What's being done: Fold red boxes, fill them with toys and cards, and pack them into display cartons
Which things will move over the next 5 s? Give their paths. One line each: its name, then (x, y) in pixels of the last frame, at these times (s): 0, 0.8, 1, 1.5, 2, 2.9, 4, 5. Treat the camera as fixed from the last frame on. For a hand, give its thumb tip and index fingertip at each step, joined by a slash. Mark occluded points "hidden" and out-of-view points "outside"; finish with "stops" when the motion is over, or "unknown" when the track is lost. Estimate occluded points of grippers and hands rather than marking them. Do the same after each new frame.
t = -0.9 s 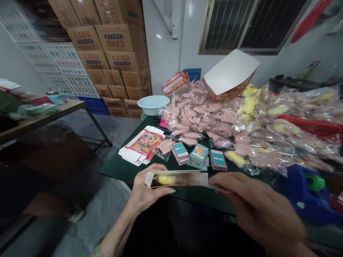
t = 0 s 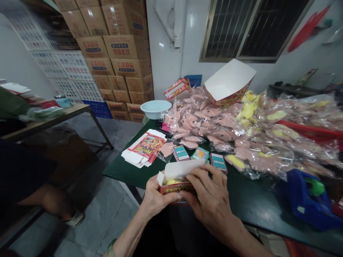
small red printed box: (178, 186) (184, 177) (185, 175) (186, 175) (186, 176) (183, 179) (196, 174) hidden
left hand: (182, 195)/(177, 178) (178, 178)/(172, 167) (174, 173)/(167, 161) (169, 168)/(172, 164) (176, 164)/(172, 165) (175, 168)/(176, 166) (195, 176)/(192, 168) unknown
right hand: (184, 186)/(187, 178) (201, 178)/(199, 167) (205, 174)/(199, 167) (205, 170)/(200, 163) (205, 177)/(202, 171) (199, 178)/(193, 170) outside (321, 207)/(323, 207)

